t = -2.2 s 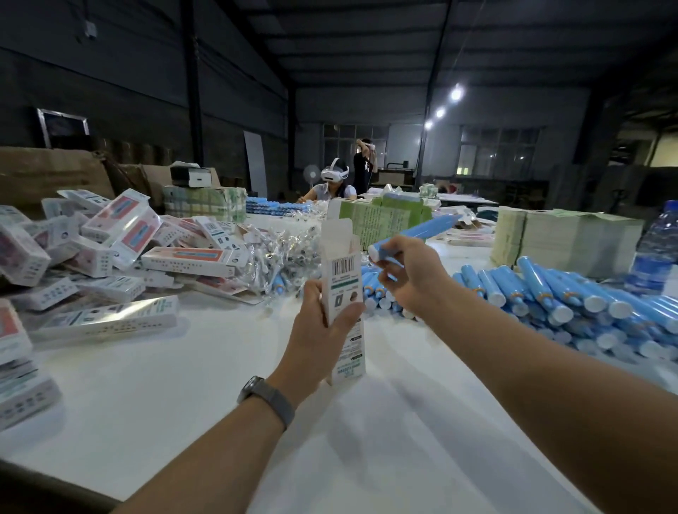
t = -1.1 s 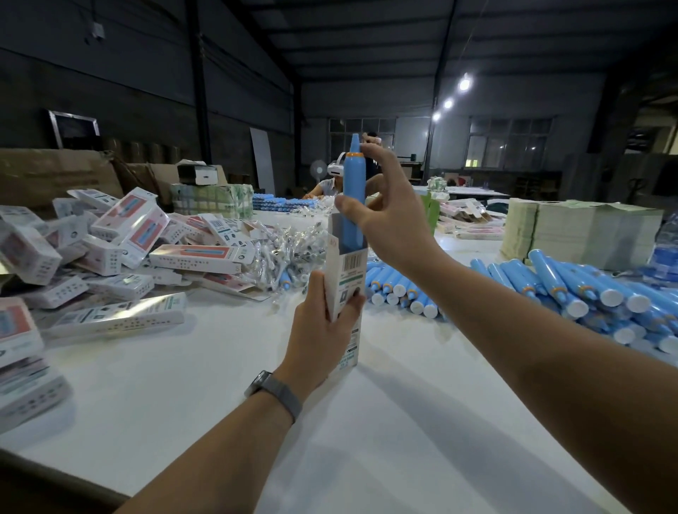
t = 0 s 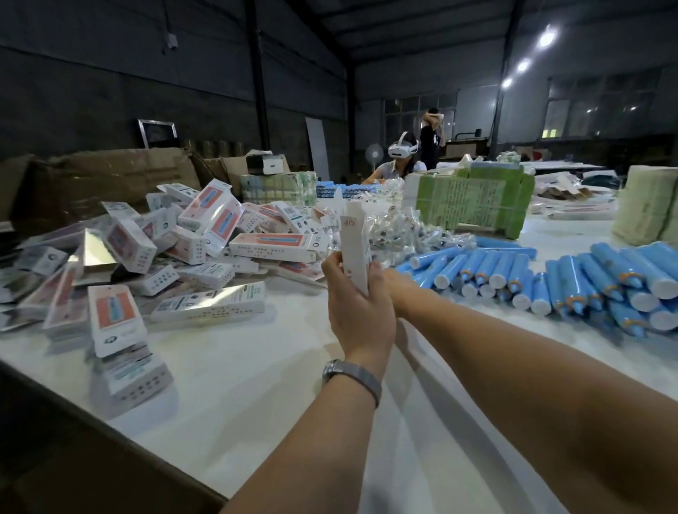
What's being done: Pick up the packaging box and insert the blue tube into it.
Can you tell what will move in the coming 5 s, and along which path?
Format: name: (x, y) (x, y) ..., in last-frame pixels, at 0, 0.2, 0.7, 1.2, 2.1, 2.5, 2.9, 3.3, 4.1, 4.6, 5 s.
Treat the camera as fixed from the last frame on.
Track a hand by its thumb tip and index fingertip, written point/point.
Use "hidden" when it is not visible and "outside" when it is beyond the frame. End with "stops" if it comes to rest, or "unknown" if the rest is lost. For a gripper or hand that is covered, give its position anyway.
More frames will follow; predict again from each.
white printed packaging box: (355, 260) (360, 255) (397, 258) (426, 255) (449, 295) (445, 298) (442, 297) (439, 303) (438, 308) stops
small clear-wrapped accessory: hidden hidden (453, 205) (447, 218) hidden hidden hidden hidden hidden hidden hidden
left hand: (371, 262)/(347, 254) (377, 261)/(353, 254) (417, 270)/(391, 264) (430, 277)/(407, 276) (419, 257)/(406, 214) (415, 254)/(419, 224) (409, 255)/(416, 225) (413, 252)/(413, 218) (406, 256)/(409, 223) (413, 255)/(413, 218) (409, 256)/(409, 215)
right hand: (356, 292)/(358, 285) (366, 297)/(367, 291) (441, 216)/(464, 160) (437, 221)/(440, 198) (422, 245)/(463, 191) (423, 250)/(436, 223) (417, 247)/(434, 235) (415, 240)/(438, 219) (413, 225)/(422, 237) (413, 236)/(405, 234) (412, 229)/(409, 233)

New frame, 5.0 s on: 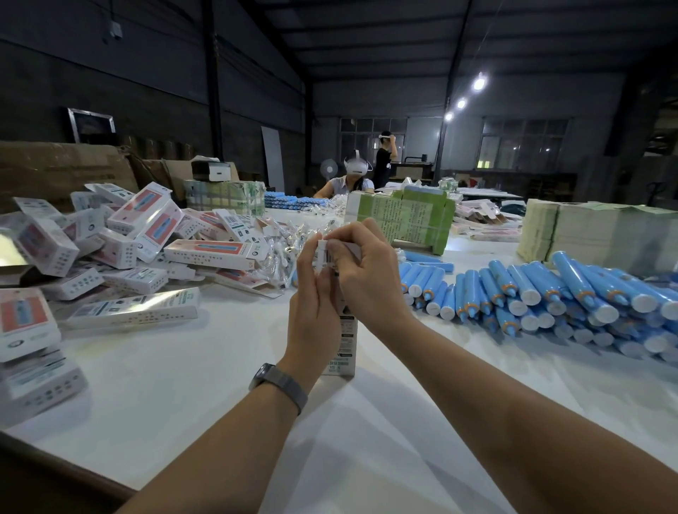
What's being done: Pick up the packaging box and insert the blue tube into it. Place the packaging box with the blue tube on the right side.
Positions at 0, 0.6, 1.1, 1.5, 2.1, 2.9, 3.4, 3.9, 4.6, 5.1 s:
white printed packaging box: (339, 311) (338, 309) (340, 307) (343, 305) (340, 309) (386, 312) outside outside hidden hidden
white printed packaging box: (133, 308) (133, 308) (133, 308) (133, 308) (133, 308) (133, 308) (133, 308) (133, 308) (133, 308) (265, 254)
left hand: (326, 264)/(327, 229) (327, 262)/(326, 222) (323, 267)/(322, 233) (326, 265)/(332, 237) (325, 264)/(328, 237) (353, 267)/(348, 229) unknown
right hand: (330, 241)/(325, 244) (332, 238)/(323, 239) (330, 237)/(319, 240) (339, 240)/(345, 240) (340, 252)/(351, 249) (370, 264)/(389, 223) outside (547, 358)/(550, 347) (347, 336)/(350, 337) (348, 337)/(353, 337)

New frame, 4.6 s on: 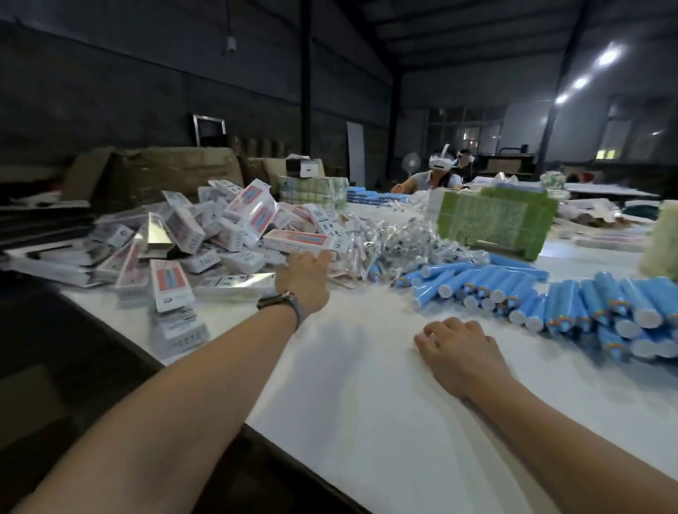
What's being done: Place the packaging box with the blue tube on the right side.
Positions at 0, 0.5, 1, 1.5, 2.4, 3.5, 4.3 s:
white printed packaging box: (238, 286) (353, 248) (479, 280) (467, 275) (435, 288) (433, 283) (409, 273)
blue tube: hidden hidden hidden hidden (556, 299) (480, 179) hidden
left hand: (314, 285)/(326, 260) (357, 266)/(351, 234) (436, 310)/(415, 289) (447, 345)/(444, 304) (438, 318)/(435, 287) (432, 313)/(416, 294) (418, 304)/(404, 288)
right hand: (421, 333)/(424, 334) (422, 333)/(427, 334) (428, 318)/(433, 303) (427, 316)/(447, 299) (561, 289)/(544, 278) (505, 110)/(502, 119) (408, 214)/(416, 221)

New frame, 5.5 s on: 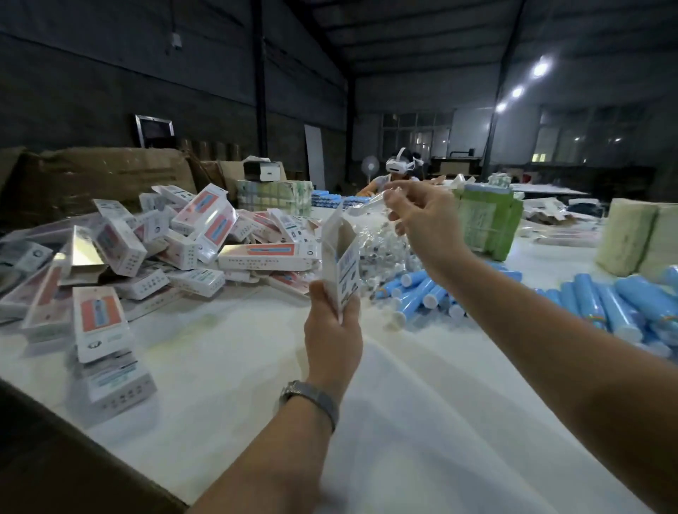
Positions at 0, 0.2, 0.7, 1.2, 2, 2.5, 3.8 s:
white printed packaging box: (341, 270) (350, 272) (391, 279) (409, 307) (410, 329) (416, 330) (404, 336)
small clear-wrapped accessory: (371, 207) (391, 206) (409, 199) hidden hidden hidden hidden
left hand: (350, 293)/(335, 288) (363, 296)/(347, 295) (394, 313)/(377, 305) (416, 314)/(408, 303) (399, 300)/(400, 261) (411, 309)/(410, 261) (415, 302)/(383, 244)
right hand: (387, 192)/(380, 192) (410, 192)/(412, 174) (404, 204)/(421, 192) (415, 240)/(409, 237) (409, 259)/(419, 240) (415, 262)/(414, 269) (396, 263)/(396, 260)

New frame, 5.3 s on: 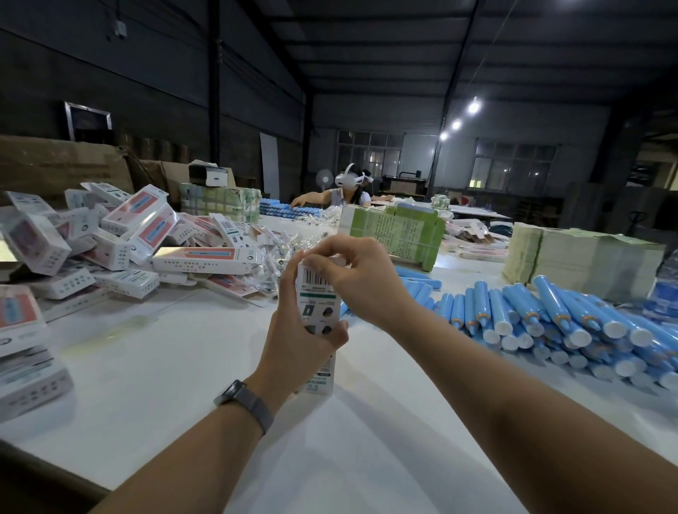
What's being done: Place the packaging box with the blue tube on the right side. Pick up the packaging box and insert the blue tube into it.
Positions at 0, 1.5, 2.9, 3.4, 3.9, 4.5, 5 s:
white printed packaging box: (318, 323) (326, 325) outside hidden hidden hidden hidden
white printed packaging box: (17, 318) (17, 318) (17, 318) (17, 318) outside (267, 297) (333, 334)
left hand: (340, 326)/(306, 253) (343, 338)/(322, 270) (334, 331)/(337, 322) (290, 319)/(293, 309) (64, 327)/(40, 299) (280, 283)/(280, 286) (327, 348)/(338, 302)
right hand: (307, 255)/(306, 262) (303, 291)/(326, 246) (498, 361)/(496, 343) (321, 365)/(323, 349) (319, 365)/(318, 346) (317, 364)/(330, 326) (324, 346)/(336, 300)

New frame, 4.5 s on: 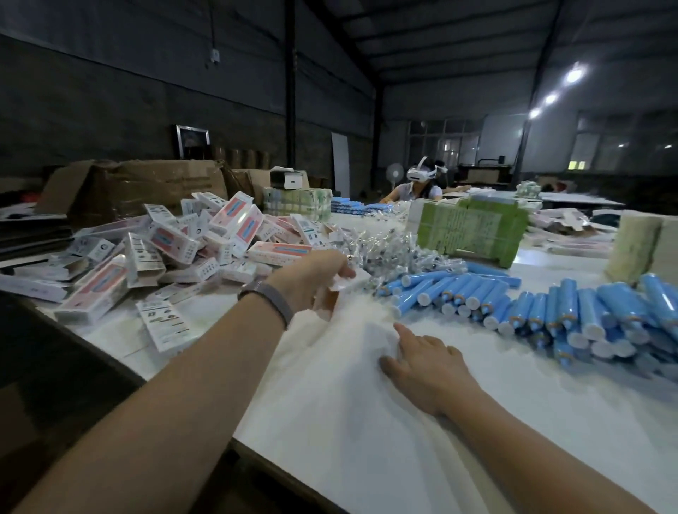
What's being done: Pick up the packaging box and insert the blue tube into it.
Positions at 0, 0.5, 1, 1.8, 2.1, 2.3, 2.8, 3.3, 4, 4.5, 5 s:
white printed packaging box: (337, 288) (397, 324) (366, 307) (381, 279) (376, 274) (373, 273) (373, 274) (360, 270) (316, 264) (332, 263) (361, 262)
blue tube: hidden hidden hidden (436, 287) (418, 237) (429, 222) (385, 200) hidden hidden hidden hidden
small clear-wrapped accessory: hidden hidden hidden hidden hidden hidden hidden hidden hidden (366, 230) (385, 219)
left hand: (349, 276)/(349, 279) (392, 339)/(403, 295) (372, 281)/(368, 277) (393, 310)/(387, 289) (389, 305)/(384, 281) (387, 306)/(380, 276) (386, 306)/(379, 281) (374, 294)/(363, 276) (338, 288)/(316, 271) (346, 286)/(337, 276) (365, 294)/(356, 295)
right hand: (383, 353)/(396, 319) (389, 337)/(402, 294) (397, 351)/(407, 322) (425, 285)/(421, 286) (401, 254)/(406, 251) (415, 213)/(409, 217) (366, 216)/(384, 175) (364, 210)/(359, 223) (377, 299)/(370, 292) (373, 229)/(372, 215) (375, 221)/(372, 215)

